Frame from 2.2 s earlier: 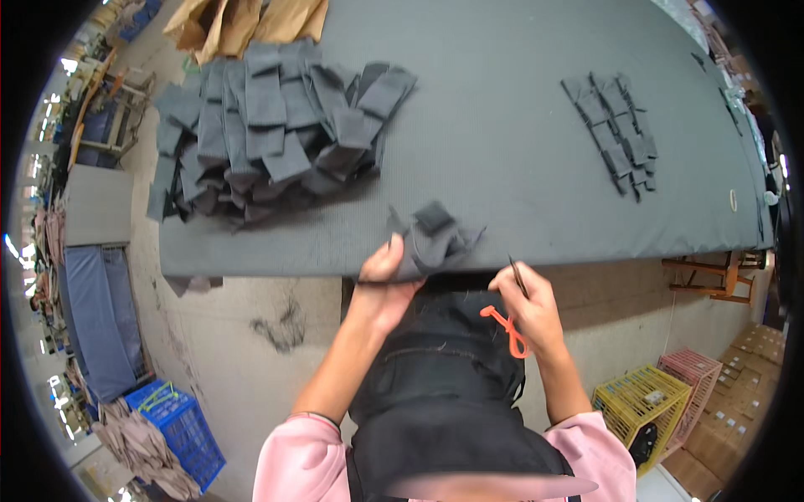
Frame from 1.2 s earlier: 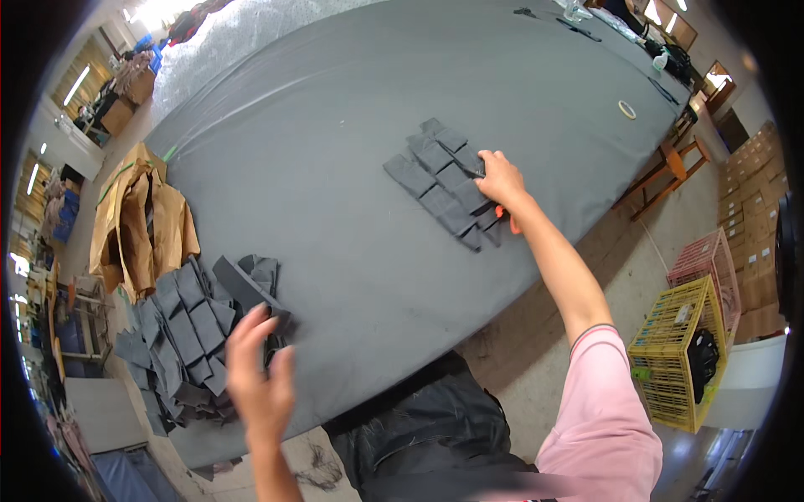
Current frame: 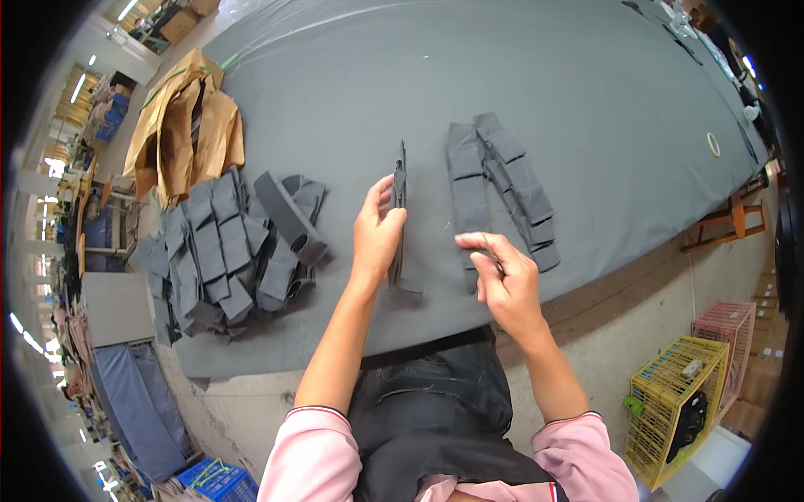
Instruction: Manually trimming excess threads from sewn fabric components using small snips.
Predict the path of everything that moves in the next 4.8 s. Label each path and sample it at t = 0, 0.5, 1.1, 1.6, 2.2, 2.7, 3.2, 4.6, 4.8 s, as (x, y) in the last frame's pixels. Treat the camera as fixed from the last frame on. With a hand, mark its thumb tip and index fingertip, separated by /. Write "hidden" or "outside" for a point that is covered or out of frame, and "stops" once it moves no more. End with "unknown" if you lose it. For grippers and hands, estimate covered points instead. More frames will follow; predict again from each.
thread snips with orange cord: (494, 261) (416, 324) (432, 303) (406, 345) (398, 350) (412, 353) (404, 365) (392, 385) (393, 386)
grey sewn fabric strap: (400, 220) (390, 315) (399, 337) (378, 365) (379, 367) (385, 375) (373, 393) (372, 402) (373, 403)
left hand: (399, 211)/(384, 176) (397, 330)/(375, 282) (379, 326)/(385, 319) (362, 319)/(381, 336) (373, 327)/(385, 348) (376, 336)/(376, 347) (379, 342)/(386, 367) (387, 358)/(392, 378) (389, 361)/(396, 380)
right hand: (469, 260)/(470, 242) (405, 331)/(403, 291) (427, 328)/(418, 315) (406, 354)/(401, 332) (408, 358)/(399, 340) (410, 361)/(405, 348) (421, 372)/(405, 358) (410, 391)/(393, 380) (408, 388)/(399, 380)

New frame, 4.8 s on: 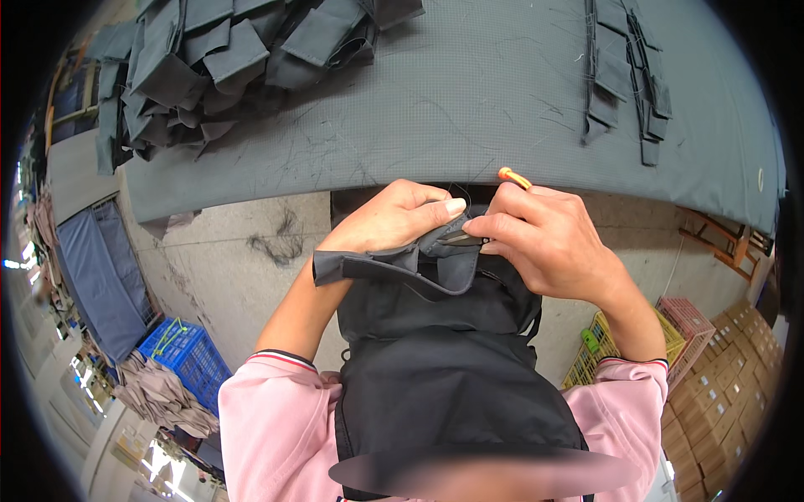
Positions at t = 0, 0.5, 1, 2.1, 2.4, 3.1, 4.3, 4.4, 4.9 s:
thread snips with orange cord: (470, 240) (466, 241) (513, 262) (473, 213) (483, 215) (490, 227) (483, 265) (493, 281) (470, 196)
grey sewn fabric strap: (417, 262) (416, 265) (478, 200) (438, 154) (443, 155) (421, 134) (422, 131) (423, 135) (439, 141)
left hand: (463, 200)/(457, 231) (467, 207)/(458, 237) (460, 207)/(462, 154) (459, 210)/(434, 160) (462, 210)/(442, 159) (387, 120)/(449, 113) (383, 134)/(435, 118) (384, 133)/(436, 118) (413, 152)/(458, 147)
right hand: (490, 246)/(488, 231) (487, 248)/(479, 234) (490, 253)/(484, 237) (485, 234)/(487, 204) (491, 232)/(495, 205) (478, 231)/(494, 207) (486, 273)/(492, 244) (491, 296)/(491, 266) (478, 213)/(488, 194)

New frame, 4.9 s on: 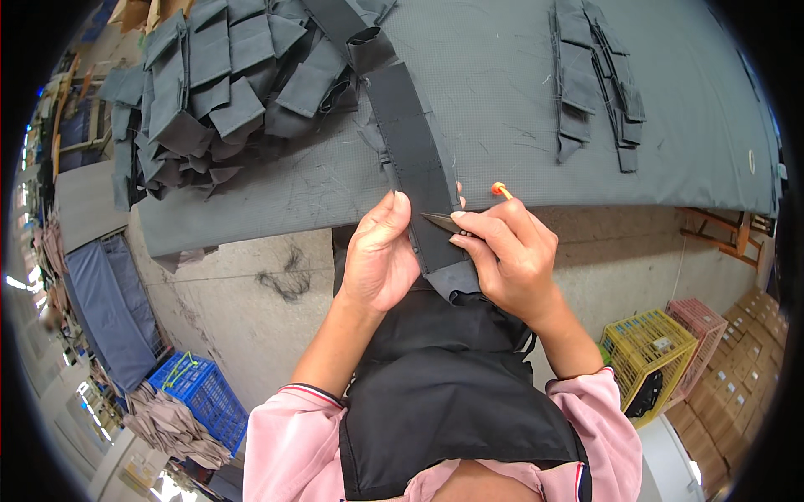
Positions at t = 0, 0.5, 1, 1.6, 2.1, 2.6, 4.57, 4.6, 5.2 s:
thread snips with orange cord: (450, 225) (488, 230) (479, 232) (473, 236) (475, 217) (455, 242) (491, 203) (492, 201) (496, 216)
grey sewn fabric strap: (417, 178) (421, 186) (421, 187) (428, 197) (412, 182) (401, 193) (434, 213) (434, 213) (431, 232)
left hand: (395, 190)/(435, 182) (393, 187)/(426, 183) (392, 194)/(419, 191) (408, 191)/(430, 190) (390, 188)/(406, 180) (391, 187)/(433, 176) (438, 204)/(437, 186) (440, 205)/(437, 187) (419, 200)/(460, 188)
right hand: (459, 239)/(464, 222) (485, 236)/(494, 214) (483, 241)/(489, 220) (479, 243)/(482, 226) (467, 225)/(478, 204) (446, 252)/(457, 230) (489, 215)/(499, 188) (489, 214)/(498, 188) (480, 218)/(491, 196)

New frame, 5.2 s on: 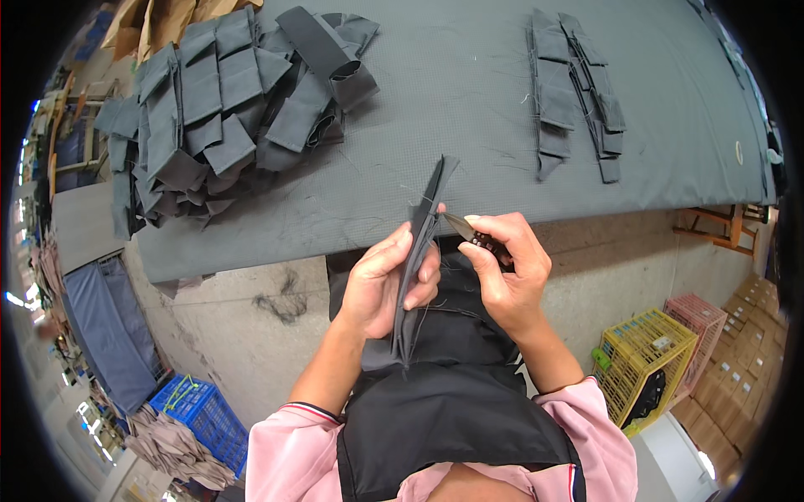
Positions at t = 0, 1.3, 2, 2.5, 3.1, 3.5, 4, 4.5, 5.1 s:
thread snips with orange cord: (477, 238) (451, 244) (462, 243) (487, 226) (476, 230) (476, 231) (486, 245) (497, 240) (475, 245)
grey sewn fabric strap: (416, 257) (414, 268) (426, 259) (432, 286) (420, 288) (415, 291) (411, 307) (405, 321) (408, 317)
left hand: (403, 228)/(442, 213) (409, 244)/(446, 254) (435, 252)/(412, 210) (445, 286)/(434, 247) (430, 246)/(447, 222) (425, 251)/(437, 219) (419, 260)/(439, 231) (436, 275)/(455, 252) (438, 270)/(458, 254)
right hand: (463, 242)/(471, 220) (451, 249)/(454, 227) (466, 251)/(468, 228) (455, 230)/(461, 213) (474, 242)/(478, 215) (469, 245)/(478, 225) (492, 252)/(490, 226) (505, 250)/(498, 227) (486, 251)/(482, 234)

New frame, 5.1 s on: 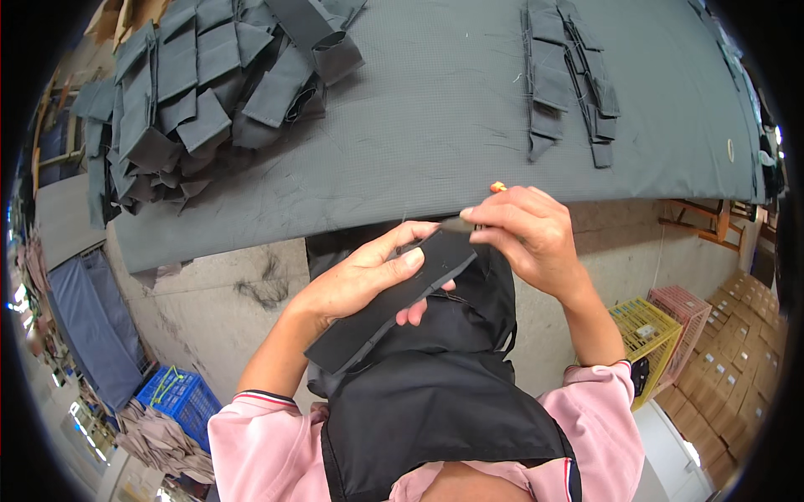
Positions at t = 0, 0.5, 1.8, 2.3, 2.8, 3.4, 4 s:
thread snips with orange cord: (466, 226) (471, 224) (442, 227) (441, 230) (434, 233) (461, 235) (444, 244)
grey sewn fabric strap: (394, 301) (391, 232) (402, 251) (397, 252) (406, 256) (407, 255) (411, 247)
left hand: (427, 252)/(448, 236) (413, 233)/(397, 187) (413, 241)/(412, 211) (408, 241)/(406, 210) (421, 252)/(413, 215) (424, 250)/(418, 221) (418, 247)/(418, 228)
right hand: (477, 233)/(474, 214) (473, 230)/(476, 207) (454, 236)/(450, 216) (452, 238)/(452, 220) (437, 244)/(441, 221) (446, 244)/(456, 216) (424, 239)/(413, 227)

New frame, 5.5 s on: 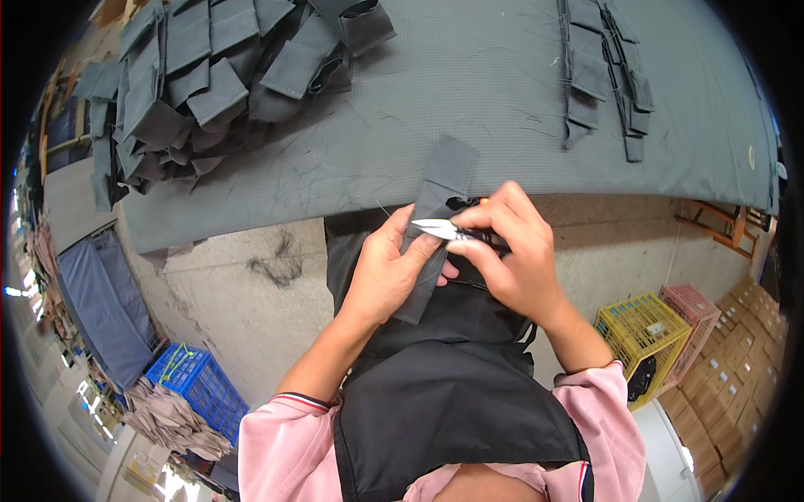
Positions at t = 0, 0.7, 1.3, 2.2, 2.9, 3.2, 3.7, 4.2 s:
thread snips with orange cord: (452, 231) (450, 232) (481, 206) (479, 211) (456, 207) (457, 206) (460, 207) (484, 206)
left hand: (439, 228)/(441, 211) (437, 236)/(436, 219) (432, 243)/(434, 196) (438, 250)/(436, 200) (444, 251)/(436, 197) stops
right hand: (461, 236)/(469, 216) (462, 246)/(469, 228) (481, 218)/(498, 198) (474, 222)/(490, 201) (478, 223)/(476, 198) (474, 221)/(474, 199) (482, 224)/(479, 205) (481, 218)/(489, 196)

